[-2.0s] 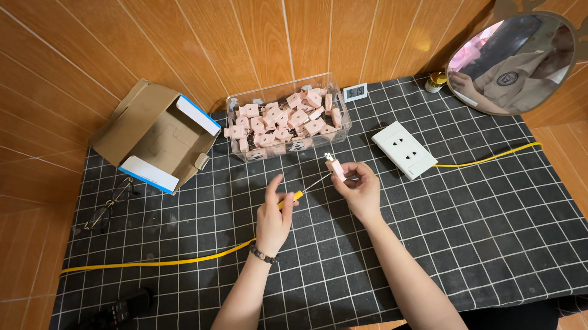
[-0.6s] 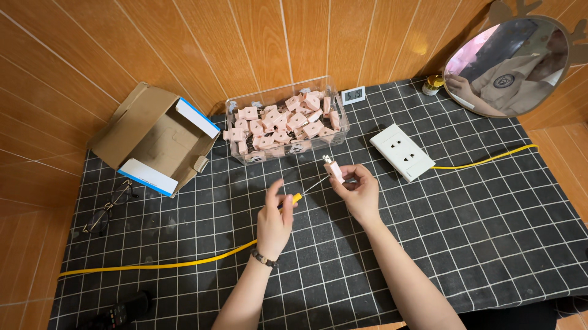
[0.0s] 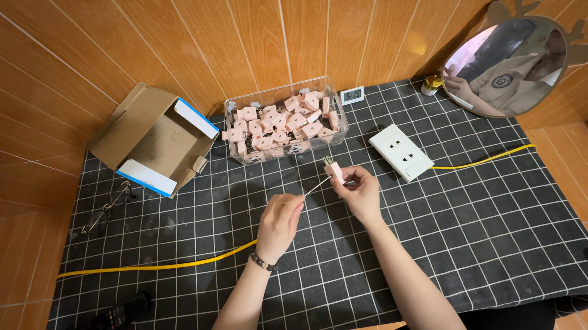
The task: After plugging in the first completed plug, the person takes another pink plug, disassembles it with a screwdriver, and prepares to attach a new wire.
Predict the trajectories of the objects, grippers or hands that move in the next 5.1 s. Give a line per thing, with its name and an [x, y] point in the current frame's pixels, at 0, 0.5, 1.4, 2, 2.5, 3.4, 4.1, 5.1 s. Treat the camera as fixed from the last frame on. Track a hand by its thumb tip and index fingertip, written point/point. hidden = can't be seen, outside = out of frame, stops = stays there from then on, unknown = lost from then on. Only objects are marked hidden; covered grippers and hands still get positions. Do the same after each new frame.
yellow-handled screwdriver: [304, 195] [298, 200] [325, 210] [318, 226] stops
pink plug: [335, 172] [335, 173] [360, 159] [280, 191] [188, 136] hidden hidden hidden
left hand: [301, 204]/[305, 197] [296, 205]/[302, 192] [322, 221]/[332, 213] [288, 191]/[283, 199] [188, 134]/[185, 135] [170, 177]/[161, 180] [136, 186]/[93, 191] [131, 181]/[109, 184]
right hand: [332, 179]/[339, 171] [330, 184]/[336, 173] [355, 165]/[360, 157] [302, 219]/[300, 187] [303, 215]/[297, 202] [303, 211]/[298, 204] stops

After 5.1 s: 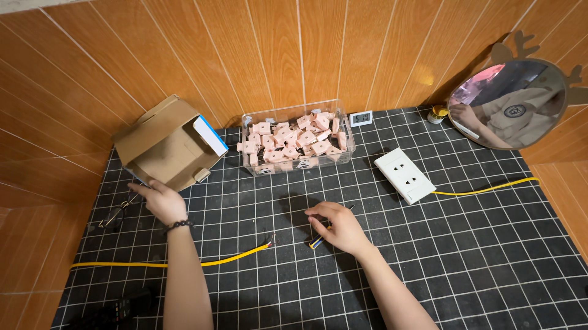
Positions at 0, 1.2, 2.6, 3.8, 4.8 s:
yellow-handled screwdriver: [320, 239] [320, 239] [289, 199] [301, 216] [296, 211]
pink plug: [248, 147] hidden [347, 192] [343, 191] [342, 193]
left hand: [152, 180]/[132, 181] [258, 138]/[258, 136] [282, 203]/[285, 195] [301, 218]/[302, 213] [288, 214]/[295, 206]
right hand: [310, 219]/[306, 215] [310, 218]/[307, 214] [350, 196]/[341, 175] [354, 190]/[339, 175] [343, 200]/[343, 182]

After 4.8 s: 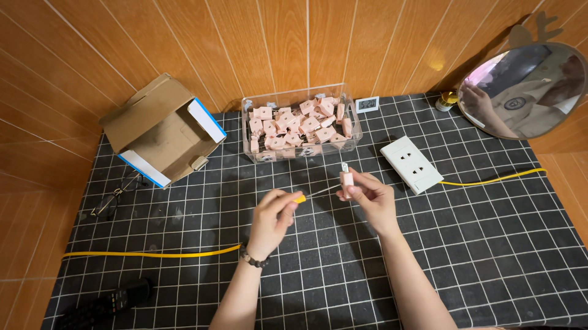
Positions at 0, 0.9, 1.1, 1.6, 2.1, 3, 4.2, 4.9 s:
pink plug: [347, 181] [341, 185] [341, 184] [338, 184] stops
left hand: [292, 203]/[300, 194] [284, 195]/[293, 194] [296, 204]/[292, 181] [293, 203]/[289, 180] [288, 195]/[295, 190] [285, 192]/[293, 193] [284, 190]/[287, 192] [300, 196]/[296, 196]
right hand: [349, 188]/[349, 169] [343, 191]/[343, 171] [344, 190]/[343, 170] [339, 191]/[340, 172] [342, 188]/[343, 170] [338, 188]/[339, 172] [335, 187]/[337, 169] [332, 186]/[340, 169]

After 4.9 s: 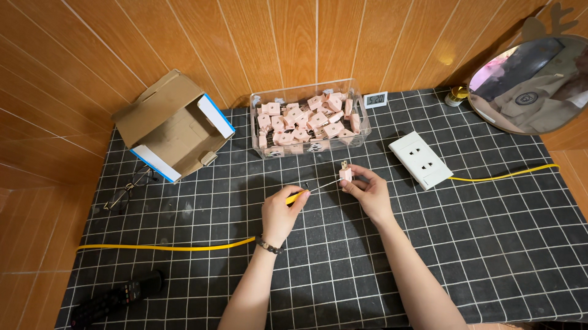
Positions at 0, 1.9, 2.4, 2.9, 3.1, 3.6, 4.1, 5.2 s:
yellow-handled screwdriver: [300, 195] [268, 178] [267, 177] [265, 177] [265, 177] [265, 177] [278, 184] [309, 196]
pink plug: [345, 176] [371, 172] stops
metal plug prong: hidden [335, 163] [335, 163] [335, 163] [335, 163] [334, 164] [345, 174] [352, 184]
left hand: [308, 192]/[303, 192] [267, 174]/[265, 175] [266, 173]/[264, 175] [264, 173]/[264, 176] [263, 173]/[265, 177] [264, 173]/[264, 175] [282, 179]/[281, 179] [312, 198]/[310, 193]

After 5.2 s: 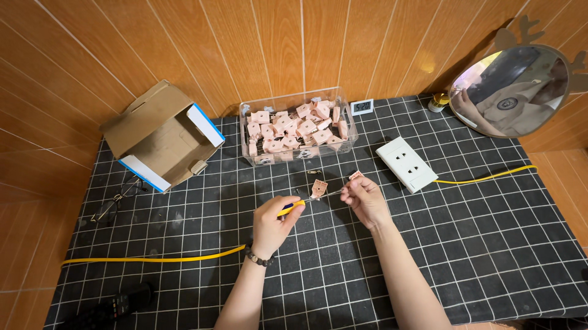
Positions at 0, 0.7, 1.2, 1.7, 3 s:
yellow-handled screwdriver: [299, 204] [300, 202] [299, 202] [296, 204] [281, 195]
metal plug prong: [341, 191] [340, 190] [339, 191] [338, 191] [336, 178]
left hand: [302, 205]/[300, 200] [304, 204]/[302, 199] [294, 197]/[300, 198] [296, 200]/[299, 196] [269, 186]/[282, 189]
right hand: [352, 181]/[349, 185] [345, 182]/[342, 181] [340, 182]/[341, 180] stops

